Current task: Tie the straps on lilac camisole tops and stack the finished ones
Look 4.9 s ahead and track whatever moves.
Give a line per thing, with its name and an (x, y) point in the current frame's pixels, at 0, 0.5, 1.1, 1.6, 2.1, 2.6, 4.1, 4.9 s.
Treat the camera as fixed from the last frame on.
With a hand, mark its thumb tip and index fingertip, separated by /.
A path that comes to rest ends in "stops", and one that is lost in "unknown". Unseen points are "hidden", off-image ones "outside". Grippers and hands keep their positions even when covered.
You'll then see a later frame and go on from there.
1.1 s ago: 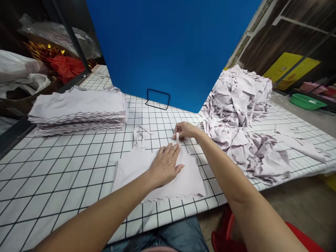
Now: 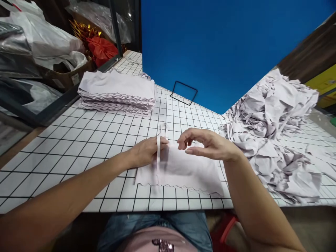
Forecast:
lilac camisole top: (178, 168) (172, 168) (173, 167) (175, 167) (174, 161) (171, 166) (174, 169) (175, 170)
left hand: (163, 150)/(171, 148) (153, 146)/(153, 150) (157, 138)/(160, 139) (156, 137)/(158, 139) (153, 135)/(156, 137) (154, 132)/(153, 133) (169, 153)/(166, 152) (169, 152)/(165, 156)
right hand: (184, 145)/(178, 141) (155, 146)/(163, 149) (164, 157)/(165, 158) (153, 144)/(161, 150) unknown

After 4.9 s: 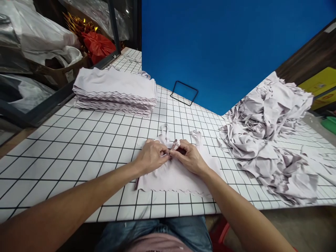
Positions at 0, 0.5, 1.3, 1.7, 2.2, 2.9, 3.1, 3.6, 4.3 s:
lilac camisole top: (176, 173) (176, 174) (176, 175) (176, 174) (177, 172) (185, 178) stops
lilac camisole top: hidden hidden hidden hidden hidden hidden hidden (325, 167) (218, 173)
left hand: (171, 155)/(167, 159) (172, 155)/(170, 160) (173, 155)/(172, 158) (172, 155)/(170, 157) (173, 155)/(169, 155) (169, 155)/(173, 143) (168, 151)/(175, 141) (235, 172)/(224, 151) (201, 156)/(191, 152)
right hand: (171, 151)/(172, 153) (173, 154)/(174, 157) (178, 153)/(182, 158) (174, 152)/(177, 154) (166, 119)/(168, 124) (197, 174)/(197, 157) (221, 160)/(223, 150) outside (284, 115)/(274, 121)

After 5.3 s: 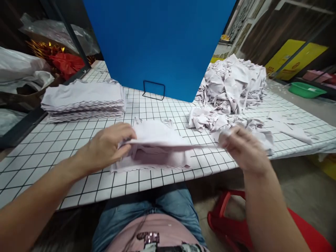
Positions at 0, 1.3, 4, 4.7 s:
lilac camisole top: (160, 139) (149, 150) (134, 142) (102, 94)
left hand: (131, 142)/(135, 142) (165, 125)/(161, 131) (100, 90)/(96, 92) unknown
right hand: (229, 135)/(228, 139) (165, 122)/(160, 123) (153, 107)/(162, 100) (136, 140)/(125, 131)

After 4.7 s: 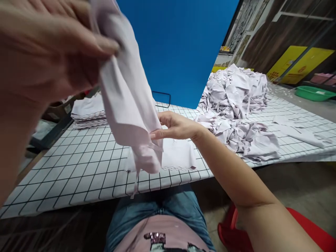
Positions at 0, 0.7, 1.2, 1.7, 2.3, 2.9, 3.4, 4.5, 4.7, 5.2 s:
lilac camisole top: (131, 105) (151, 75) (158, 148) (160, 151) (162, 155) (161, 154) (161, 155) (160, 154) (160, 152) (161, 151)
right hand: (153, 138)/(144, 131) (194, 71)/(195, 75) (195, 155)/(189, 154) (193, 168)/(191, 165) (174, 127)/(182, 131) (182, 128)/(177, 124) (194, 137)/(196, 141) (176, 133)/(183, 136) (181, 143)/(182, 149) (197, 150)/(190, 149)

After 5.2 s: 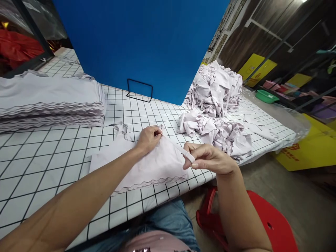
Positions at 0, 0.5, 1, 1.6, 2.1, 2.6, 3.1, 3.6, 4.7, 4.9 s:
left hand: (160, 135)/(162, 136) (159, 134)/(159, 133) (155, 149)/(154, 151) (158, 147)/(159, 150) (157, 149)/(157, 152) (157, 151)/(156, 154) (158, 151)/(157, 153) (161, 151)/(158, 152) (170, 170)/(175, 155) (151, 163)/(158, 151)
right hand: (192, 167)/(184, 166) (178, 120)/(178, 118) (163, 141)/(164, 141) (161, 145)/(163, 144) (160, 149)/(159, 148) (159, 149)/(159, 151) (161, 149)/(160, 150) (167, 137)/(164, 141) (169, 123)/(165, 122) (159, 117)/(152, 117)

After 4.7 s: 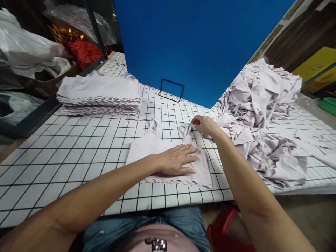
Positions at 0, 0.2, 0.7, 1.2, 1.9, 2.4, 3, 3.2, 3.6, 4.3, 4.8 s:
lilac camisole top: (168, 162) (168, 161) (168, 160) (164, 162) (161, 163) stops
left hand: (195, 174)/(201, 160) (177, 162)/(184, 152) (165, 161)/(172, 146) (164, 161)/(172, 147) (165, 161)/(163, 156) (164, 161)/(171, 149) (154, 128)/(155, 118) (148, 126)/(148, 124) (158, 141)/(158, 143) (153, 141)/(153, 143) (156, 148)/(151, 150)
right hand: (197, 126)/(193, 124) (189, 118)/(182, 117) (157, 111)/(155, 114) (175, 172)/(162, 166) (156, 145)/(163, 147) (188, 189)/(182, 188) (157, 138)/(162, 141) (156, 138)/(162, 141) (157, 135)/(162, 139) (155, 141)/(156, 141) (156, 142)/(156, 145)

